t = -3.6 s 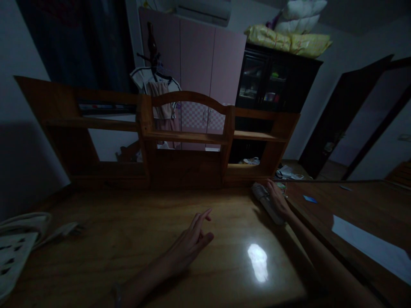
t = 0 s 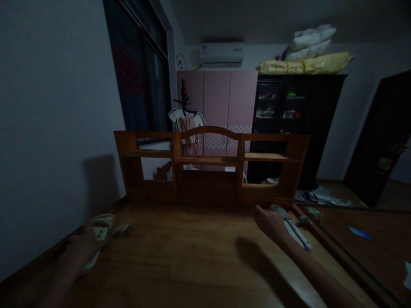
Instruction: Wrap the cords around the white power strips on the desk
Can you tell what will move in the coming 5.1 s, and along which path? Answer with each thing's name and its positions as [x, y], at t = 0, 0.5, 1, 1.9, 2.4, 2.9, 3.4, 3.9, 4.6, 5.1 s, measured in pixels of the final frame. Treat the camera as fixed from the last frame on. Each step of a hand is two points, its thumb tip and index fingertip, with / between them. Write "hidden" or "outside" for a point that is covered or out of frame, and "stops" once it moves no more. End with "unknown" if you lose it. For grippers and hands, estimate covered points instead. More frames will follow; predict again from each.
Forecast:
white power strip with cream cord: hidden [173, 207] [216, 237] [219, 243] [215, 223] [198, 212] [207, 216] [217, 234] [210, 214] [217, 238]
right hand: [255, 213]/[257, 215] [230, 227]/[229, 230] [227, 236]/[223, 219] [233, 226]/[231, 215] [240, 219]/[238, 212] [242, 214]/[243, 216] [247, 210]/[245, 218] [250, 211]/[247, 213] [242, 220]/[236, 206] [228, 228]/[225, 224]

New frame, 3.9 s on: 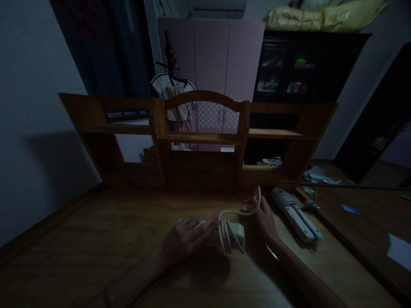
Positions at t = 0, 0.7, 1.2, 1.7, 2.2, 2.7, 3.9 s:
white power strip with cream cord: [213, 233] [204, 209] [214, 240] [209, 218] [191, 201] [196, 207] [213, 227]
left hand: [205, 238]/[217, 225] [204, 222]/[198, 197] [204, 241]/[219, 239] [206, 232]/[209, 206] [195, 210]/[184, 190] [199, 218]/[186, 191] [209, 244]/[212, 219]
right hand: [254, 200]/[250, 202] [245, 214]/[238, 197] [228, 224]/[223, 219] [244, 209]/[239, 204] [232, 217]/[225, 208] [233, 223]/[224, 211] [246, 207]/[245, 205]

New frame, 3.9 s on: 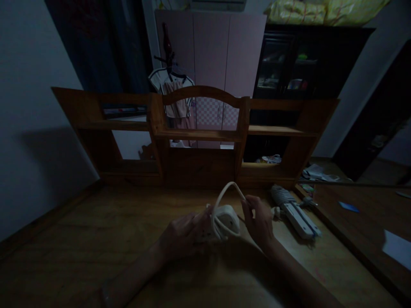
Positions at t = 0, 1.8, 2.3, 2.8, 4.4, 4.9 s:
white power strip with cream cord: [212, 224] [169, 200] [180, 200] [181, 212] [184, 249] [184, 234]
left hand: [207, 241]/[210, 216] [178, 201]/[155, 181] [184, 213]/[162, 188] [181, 202]/[191, 194] [194, 225]/[209, 248] unknown
right hand: [245, 204]/[245, 202] [258, 163]/[257, 168] [251, 205]/[250, 196] [210, 190]/[207, 194] [208, 233]/[208, 229] [208, 230]/[210, 230]

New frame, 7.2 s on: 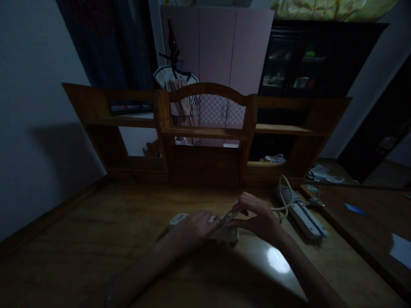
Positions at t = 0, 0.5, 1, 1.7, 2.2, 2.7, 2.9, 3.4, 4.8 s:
white power strip with cream cord: [205, 228] [218, 233] [202, 224] [183, 214] [184, 220] [187, 219] [188, 219] [201, 213] [216, 240]
left hand: [212, 229]/[219, 224] [208, 237]/[216, 220] unknown
right hand: [229, 226]/[234, 216] [228, 211]/[222, 210] [224, 218]/[223, 204] [194, 213]/[196, 187] [219, 248]/[212, 250] [231, 210]/[229, 209] [228, 218]/[229, 221] [221, 232]/[226, 233] [230, 212]/[241, 222]

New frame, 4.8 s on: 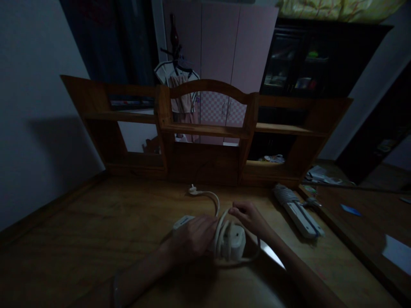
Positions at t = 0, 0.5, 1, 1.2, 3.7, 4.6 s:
white power strip with cream cord: [214, 236] [210, 223] [187, 190] [178, 194] [211, 234] [186, 200]
left hand: [217, 244]/[223, 227] [212, 232]/[215, 207] [198, 200]/[186, 180] [186, 187]/[175, 176] [215, 232]/[226, 220] [200, 204]/[192, 196]
right hand: [228, 209]/[239, 219] [223, 216]/[224, 227] [224, 211]/[226, 214] [230, 202]/[231, 206] [228, 221]/[224, 220] [229, 207]/[225, 203]

